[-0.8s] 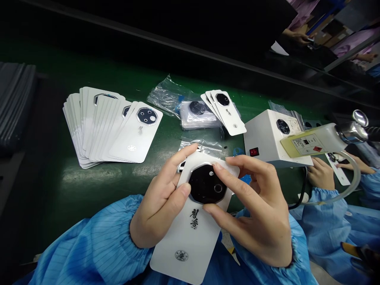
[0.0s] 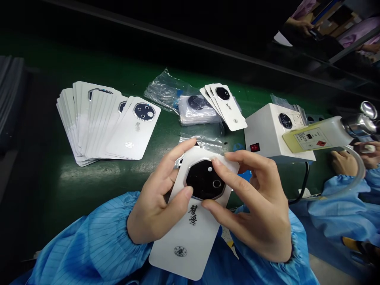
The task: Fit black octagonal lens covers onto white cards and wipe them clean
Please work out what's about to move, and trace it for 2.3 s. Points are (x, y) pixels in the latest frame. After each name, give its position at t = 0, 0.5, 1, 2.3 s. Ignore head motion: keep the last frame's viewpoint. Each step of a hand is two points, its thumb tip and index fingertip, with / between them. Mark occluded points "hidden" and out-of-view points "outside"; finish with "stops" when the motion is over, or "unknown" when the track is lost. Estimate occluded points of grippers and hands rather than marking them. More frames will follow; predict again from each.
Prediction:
white card with printed emblem: (192, 215) (196, 207) (196, 206) (194, 198)
black octagonal lens cover: (206, 180) (208, 180) (200, 173) (196, 167)
left hand: (195, 182)/(195, 140) (198, 185)/(198, 142) (198, 180)/(198, 197) (196, 182)/(198, 194)
right hand: (208, 195)/(213, 164) (222, 169)/(226, 180) (219, 171)/(210, 175) (201, 180)/(201, 186)

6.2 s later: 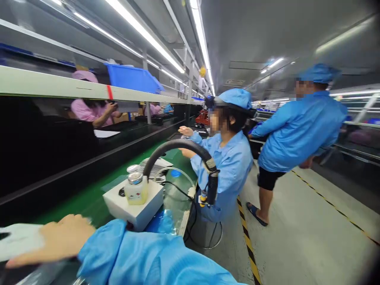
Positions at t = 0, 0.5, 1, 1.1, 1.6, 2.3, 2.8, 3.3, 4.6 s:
small bunch of white cards with black lens covers: hidden outside outside outside (1, 238) stops

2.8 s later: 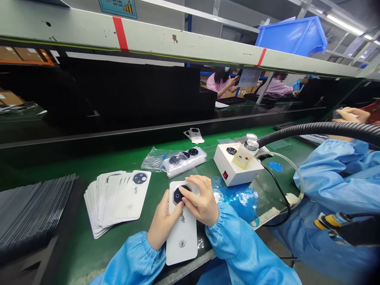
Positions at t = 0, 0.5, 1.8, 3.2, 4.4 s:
white card with printed emblem: (182, 222) (188, 226) (188, 221) (181, 227) (187, 220)
blue protective film: (182, 195) (192, 209) (192, 209) (192, 200) (216, 230)
left hand: (183, 200)/(181, 192) (192, 216)/(187, 213) (193, 219)/(188, 214) (196, 217)/(183, 181) (190, 210)/(169, 181)
right hand: (187, 196)/(180, 190) (198, 197)/(197, 199) (197, 196)/(197, 200) unknown

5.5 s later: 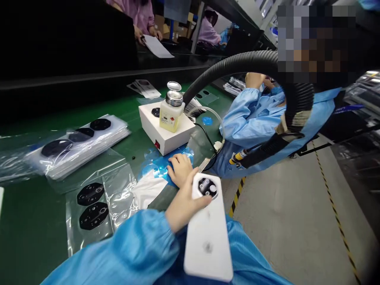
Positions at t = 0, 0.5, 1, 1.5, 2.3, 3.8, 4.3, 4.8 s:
white card with printed emblem: (208, 223) (242, 193) (48, 258) (58, 252) (62, 252) hidden hidden (12, 276)
white wiping cloth: (148, 189) (148, 189) (148, 189) (147, 190) (140, 197) (135, 164) (109, 174) (77, 187)
left hand: (209, 197)/(197, 170) (243, 171)/(240, 165) (65, 213)/(21, 176) (62, 218)/(11, 189) (68, 218)/(30, 188) unknown
right hand: (166, 166)/(167, 161) (164, 168)/(166, 161) (153, 174)/(148, 174) (155, 184)/(158, 183) (136, 188)/(135, 190) (129, 182)/(134, 181) unknown

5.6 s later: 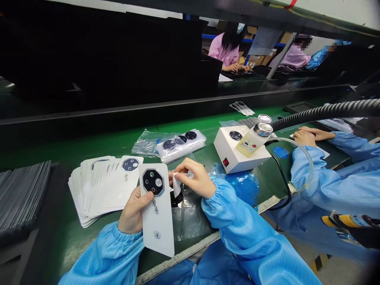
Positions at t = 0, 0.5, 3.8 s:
white card with printed emblem: (156, 208) (168, 199) (170, 176)
left hand: (156, 188)/(165, 175) (167, 182)/(160, 169) (173, 181)/(173, 180)

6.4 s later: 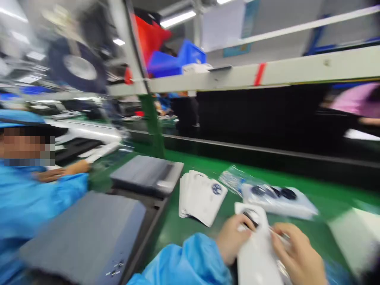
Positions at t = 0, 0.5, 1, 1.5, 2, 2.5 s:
white card with printed emblem: (256, 247) (252, 253) (254, 255) (256, 261) (261, 264) (269, 278)
white wiping cloth: (284, 241) (288, 240) (329, 261) outside outside outside
left hand: (256, 227)/(255, 228) (252, 228)/(251, 225) (262, 229)/(244, 204) (265, 237)/(239, 202) (273, 243)/(245, 205) (283, 256)/(253, 209)
right hand: (266, 230)/(267, 233) (280, 231)/(280, 234) (318, 246)/(318, 251) outside outside outside

